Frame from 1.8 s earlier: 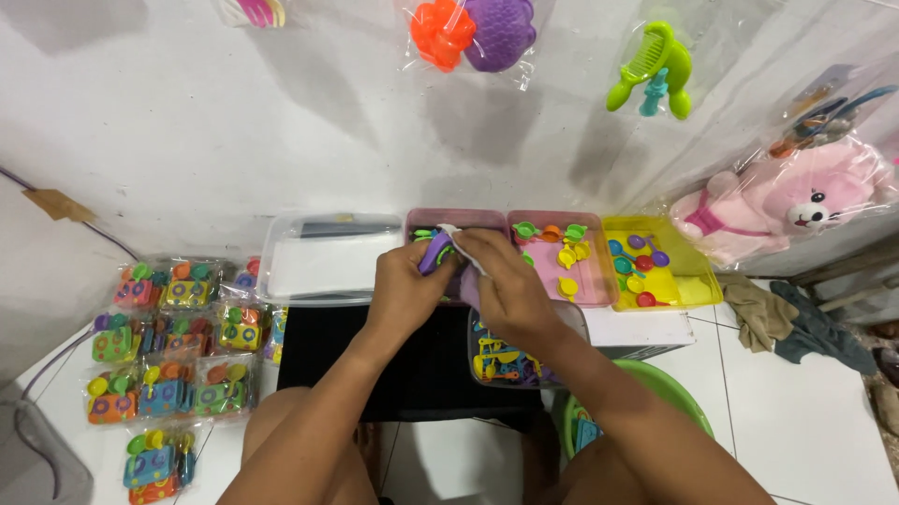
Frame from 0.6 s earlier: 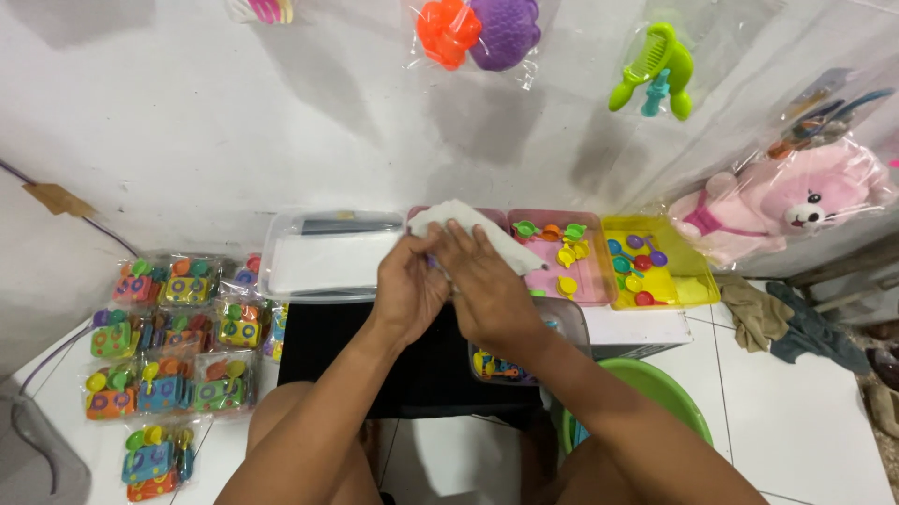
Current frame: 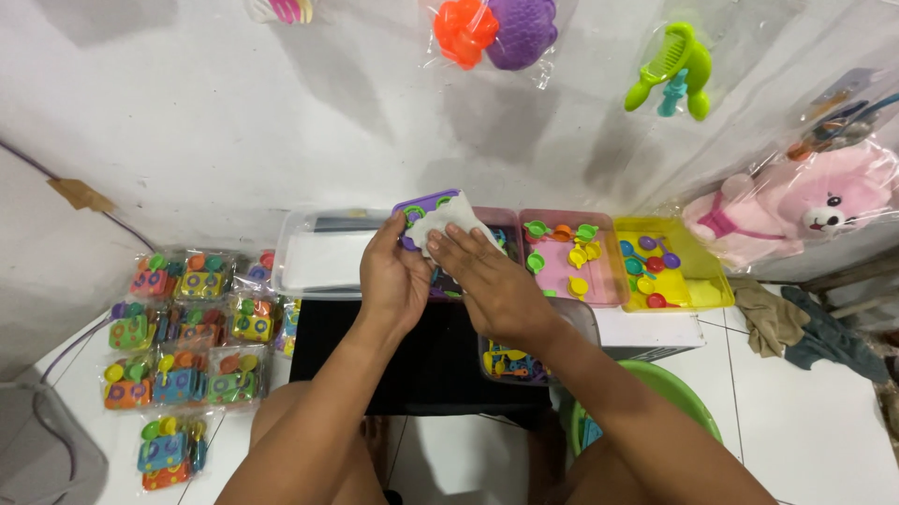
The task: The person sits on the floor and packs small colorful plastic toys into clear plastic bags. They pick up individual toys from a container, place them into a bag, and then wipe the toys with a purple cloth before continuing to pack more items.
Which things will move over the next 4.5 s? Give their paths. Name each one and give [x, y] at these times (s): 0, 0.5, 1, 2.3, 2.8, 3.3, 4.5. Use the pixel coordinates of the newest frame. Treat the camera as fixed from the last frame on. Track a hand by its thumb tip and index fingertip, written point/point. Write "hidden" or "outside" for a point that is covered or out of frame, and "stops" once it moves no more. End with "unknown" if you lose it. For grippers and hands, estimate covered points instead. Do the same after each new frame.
purple cloth with white back: [454, 224] [515, 278] [520, 273] [438, 279] [445, 280] [466, 272] [465, 300]
purple toy stove: [424, 217] [424, 284] [434, 363] [441, 367] stops
red toy frying pan: [656, 300] [656, 300] [656, 300] hidden [641, 275] [497, 270] [489, 293]
left hand: [397, 212]/[409, 216] [406, 262]/[407, 257] [427, 341]/[427, 333] [416, 256]/[426, 256] [408, 261]/[418, 263] [462, 312]/[435, 312] [474, 309]/[474, 318]
right hand: [463, 279]/[428, 250] [538, 242]/[515, 232] [547, 249]/[529, 242] [644, 299]/[652, 298] [643, 263]/[641, 255] [500, 259]/[503, 251] [486, 282]/[480, 277]

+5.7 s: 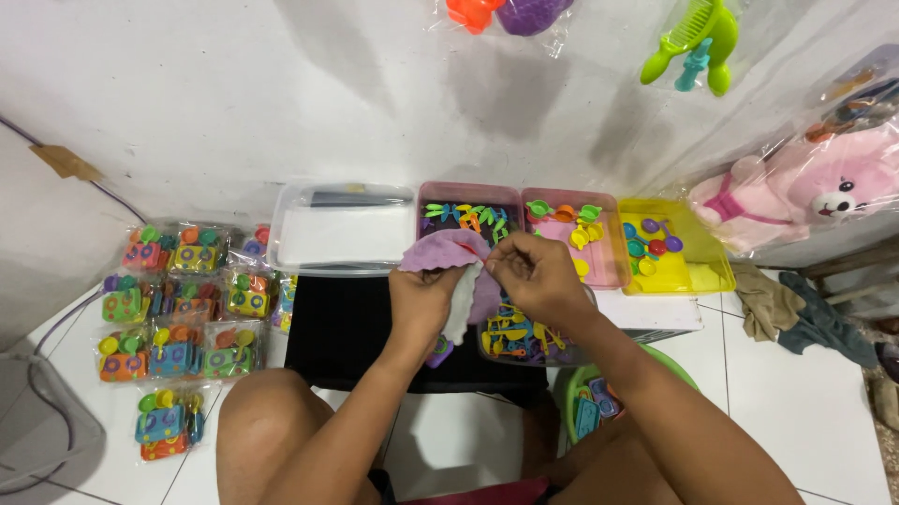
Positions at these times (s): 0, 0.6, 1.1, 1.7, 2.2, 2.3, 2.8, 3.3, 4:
purple cloth with white back: [452, 267] [444, 256] [450, 253] [451, 258] [458, 261] [455, 261] [402, 256] [386, 262] [423, 257]
red toy frying pan: [468, 248] [465, 241] [467, 238] [469, 234] [495, 252] [499, 247] [469, 289] [433, 324] [433, 324]
left hand: [471, 262]/[466, 246] [468, 259]/[453, 240] [470, 248]/[466, 264] [477, 252]/[474, 246] [489, 262]/[482, 257] [487, 266]/[481, 258] [348, 234]/[382, 220] [339, 224]/[375, 220] [379, 236]/[400, 237]
right hand: [494, 267]/[493, 262] [482, 275]/[479, 273] [490, 285]/[485, 285] [485, 269]/[479, 266] [495, 242]/[497, 235] [502, 234]/[503, 227] [474, 274]/[462, 266] [505, 221]/[496, 215] [572, 265]/[569, 257]

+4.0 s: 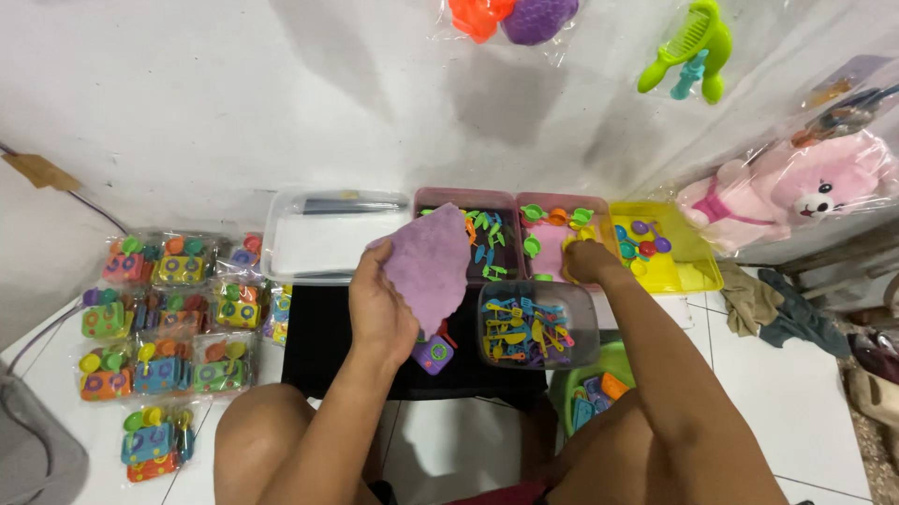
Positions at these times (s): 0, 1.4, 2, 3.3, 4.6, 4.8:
purple cloth with white back: [430, 261] [463, 267] [474, 302] [464, 272] [459, 253] [458, 253]
yellow toy pot: [570, 244] [489, 251] [474, 289] [473, 263] [477, 240] [477, 237]
left hand: [386, 241]/[406, 242] [482, 269]/[479, 264] [463, 261]/[467, 268] [470, 263]/[456, 245] [452, 243]/[464, 250] [467, 259]/[468, 246]
right hand: [566, 266]/[562, 258] [488, 256]/[486, 266] [472, 270]/[496, 275] [488, 258]/[489, 256] [487, 277]/[474, 269] [489, 271]/[476, 260]

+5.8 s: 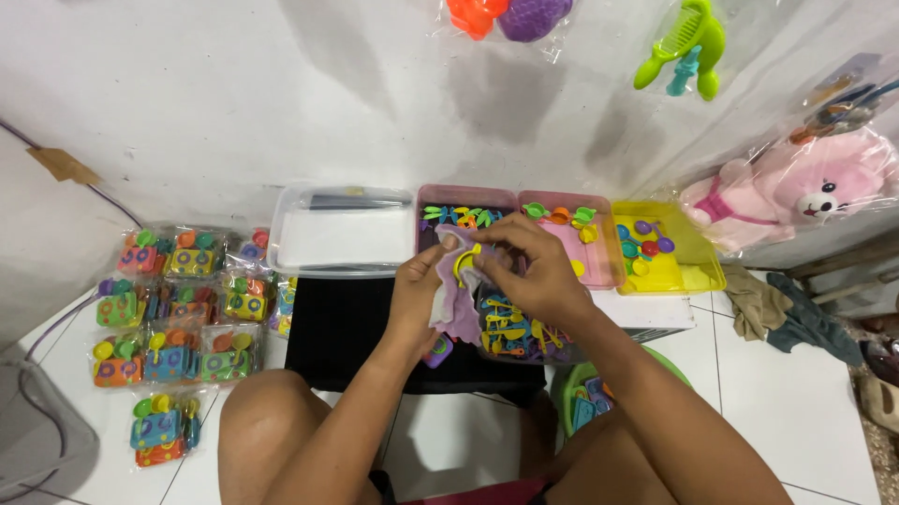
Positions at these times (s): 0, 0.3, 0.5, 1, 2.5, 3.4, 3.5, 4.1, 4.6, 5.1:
purple cloth with white back: [457, 285] [455, 271] [452, 260] [407, 237] [372, 247] [439, 285] [435, 282] [440, 271] [439, 275] [440, 281]
yellow toy pot: [465, 262] [473, 241] [473, 239] [466, 233] [428, 298] stops
left hand: [458, 242]/[470, 253] [458, 247]/[463, 242] [460, 252]/[455, 240] [397, 230]/[399, 220] [354, 236]/[362, 233] [425, 245]/[443, 247] [411, 240]/[440, 240] [401, 245]/[434, 240] [425, 251]/[444, 250] [426, 257]/[446, 258]
right hand: [477, 259]/[473, 240] [489, 243]/[492, 232] [487, 242]/[490, 240] [482, 237]/[487, 237] [485, 257]/[486, 255] [451, 254]/[440, 255] [450, 252]/[438, 239] [472, 237]/[473, 231] [447, 259]/[444, 256] [454, 271]/[445, 275]

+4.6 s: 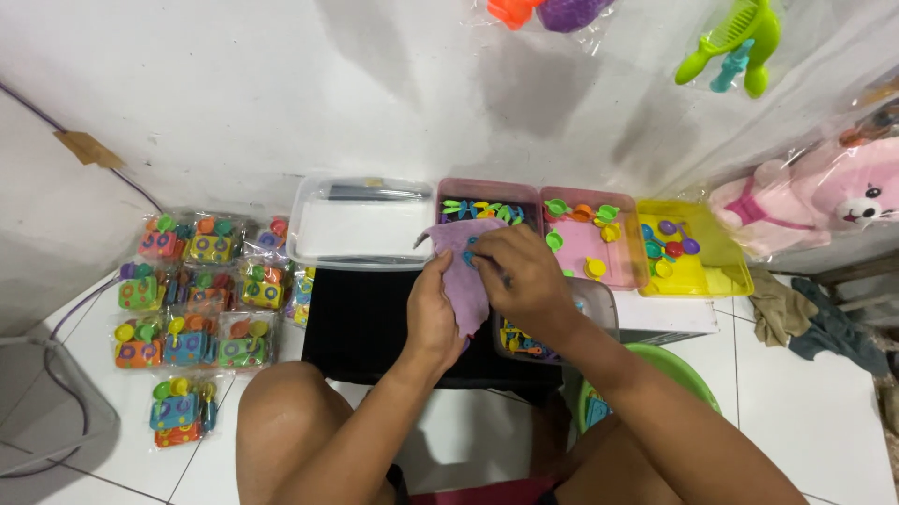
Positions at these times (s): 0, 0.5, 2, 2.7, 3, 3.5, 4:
purple cloth with white back: [462, 271] [461, 277] [445, 245] [400, 226] [391, 224] stops
pair of small blue toy pieces: [471, 252] [470, 268] hidden [445, 298] stops
small green toy piece: hidden hidden hidden hidden [511, 270] [497, 261] [481, 252]
left hand: [449, 246]/[468, 246] [448, 251]/[468, 253] [424, 231]/[437, 230] [358, 220]/[371, 210] [348, 221]/[360, 209] [349, 226]/[361, 209] [352, 229]/[364, 214]
right hand: [473, 256]/[470, 253] [479, 268]/[470, 272] [494, 250]/[492, 245] [465, 254]/[455, 252] [505, 236]/[504, 232] [505, 269]/[502, 261] [487, 253]/[478, 246]

